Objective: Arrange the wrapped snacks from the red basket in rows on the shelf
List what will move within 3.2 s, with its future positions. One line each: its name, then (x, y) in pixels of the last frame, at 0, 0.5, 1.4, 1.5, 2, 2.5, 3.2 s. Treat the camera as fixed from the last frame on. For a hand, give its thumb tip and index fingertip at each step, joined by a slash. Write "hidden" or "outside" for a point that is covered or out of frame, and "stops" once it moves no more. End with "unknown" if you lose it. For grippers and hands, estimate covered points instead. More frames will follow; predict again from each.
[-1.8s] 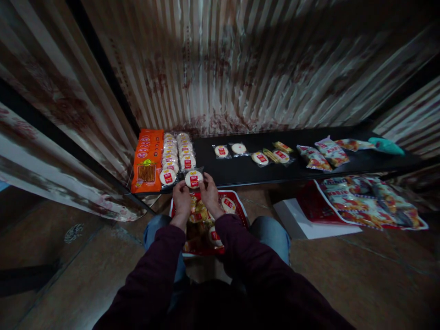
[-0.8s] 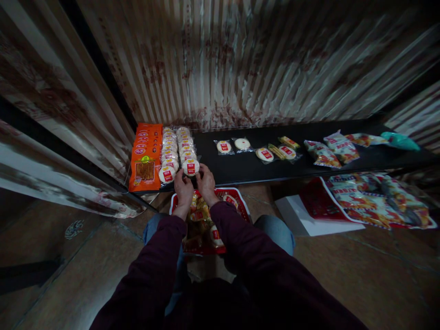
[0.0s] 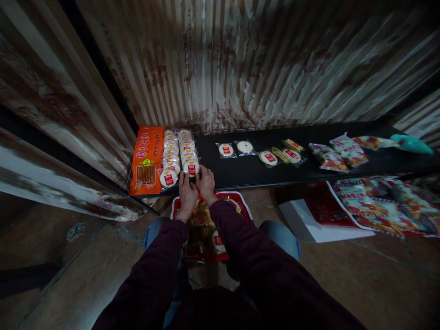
left hand: (191, 185)/(191, 172) (192, 189)/(194, 175) (193, 188)/(193, 173) (192, 188)/(193, 173) (193, 192)/(195, 176) (198, 203)/(199, 191) (213, 232)/(218, 218)
right hand: (198, 175)/(198, 167) (197, 174)/(199, 166) (194, 171)/(199, 159) (194, 171)/(198, 160) (196, 177)/(198, 167) (201, 192)/(195, 187) (221, 219)/(219, 209)

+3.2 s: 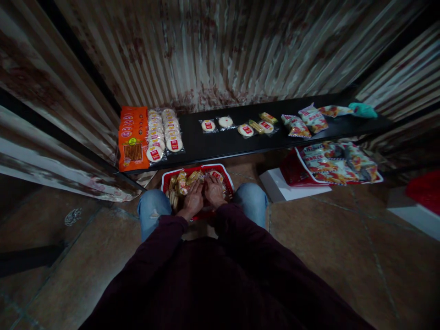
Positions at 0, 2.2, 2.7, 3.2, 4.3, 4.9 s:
wrapped round rice cracker with red label: hidden (199, 177) (197, 175) (192, 176) (189, 178) (194, 179)
right hand: (207, 185)/(205, 178) (207, 173)/(203, 171) (205, 170)/(200, 172) (196, 178)/(194, 172) (193, 180)/(191, 179) (198, 178)/(196, 177)

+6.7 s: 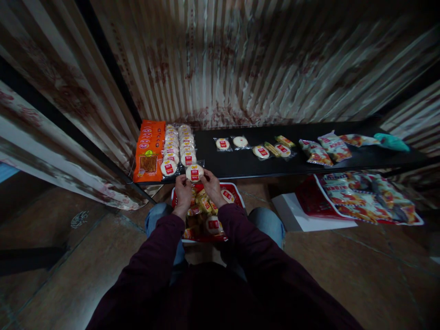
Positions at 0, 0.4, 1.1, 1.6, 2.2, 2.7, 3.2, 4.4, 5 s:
wrapped round rice cracker with red label: (195, 173) (192, 171) (191, 166) stops
left hand: (189, 181)/(186, 177) (184, 180)/(186, 175) (185, 179)/(185, 168) (185, 179)/(185, 168) (186, 179)/(186, 168) (187, 179)/(188, 168) (188, 180)/(189, 169) (178, 176)/(176, 164) (178, 174)/(176, 164)
right hand: (200, 176)/(200, 170) (199, 173)/(199, 168) (198, 169)/(197, 164) (197, 168)/(197, 163) (195, 168)/(198, 161) (195, 169)/(196, 162) (195, 169)/(197, 160) (190, 171)/(189, 159) (189, 171)/(189, 159)

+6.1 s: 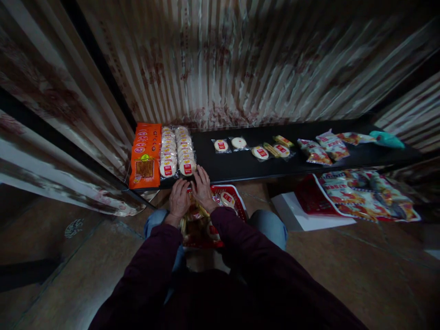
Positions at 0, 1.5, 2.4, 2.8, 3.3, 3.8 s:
wrapped round rice cracker with red label: hidden hidden hidden (218, 233) (216, 234) (213, 209)
left hand: (185, 192)/(189, 183) (214, 236)/(213, 220) (199, 219)/(201, 216) (204, 222)/(203, 216) (207, 228)/(204, 217) (201, 211)/(199, 202)
right hand: (193, 183)/(192, 171) (221, 212)/(222, 206) (225, 224)/(229, 212) (222, 222)/(219, 210) (223, 223)/(222, 216) (214, 209)/(214, 202)

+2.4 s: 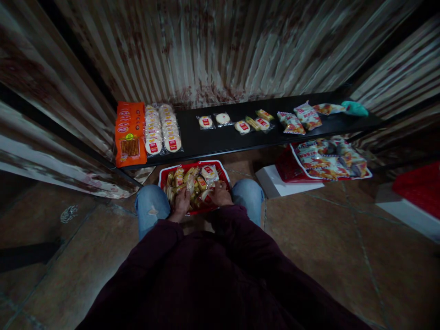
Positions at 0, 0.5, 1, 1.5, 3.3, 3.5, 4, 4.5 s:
wrapped round rice cracker with red label: hidden (203, 198) (202, 200) (198, 179) hidden hidden hidden hidden
left hand: (188, 191)/(189, 188) (192, 193)/(191, 188) (195, 198)/(192, 189) (189, 183)/(187, 175) (198, 186)/(195, 174) (195, 185)/(192, 172) (195, 185)/(192, 173) (199, 188)/(196, 175)
right hand: (211, 193)/(215, 183) (208, 191)/(206, 181) (209, 192)/(208, 187) (201, 180)/(200, 175) (208, 186)/(210, 176) (205, 192)/(206, 180) (210, 184)/(207, 182) unknown

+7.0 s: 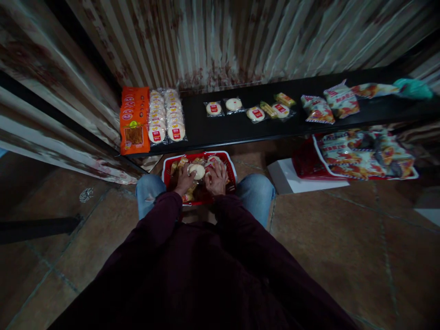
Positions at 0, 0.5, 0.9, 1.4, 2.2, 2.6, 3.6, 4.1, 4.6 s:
wrapped round rice cracker with red label: (197, 171) (196, 176) (194, 178) (193, 181) (200, 173) (204, 174) (203, 172) stops
left hand: (195, 172)/(189, 163) (196, 180)/(194, 169) (193, 180)/(189, 171) (190, 183)/(187, 175) (191, 173)/(194, 171) (197, 178)/(197, 171) (198, 172)/(197, 171) (202, 175)/(201, 170) (197, 171)/(201, 173)
right hand: (208, 177)/(207, 169) (208, 177)/(207, 169) (203, 182)/(198, 173) (202, 183)/(199, 173) (206, 177)/(203, 171) (211, 173)/(207, 172) unknown

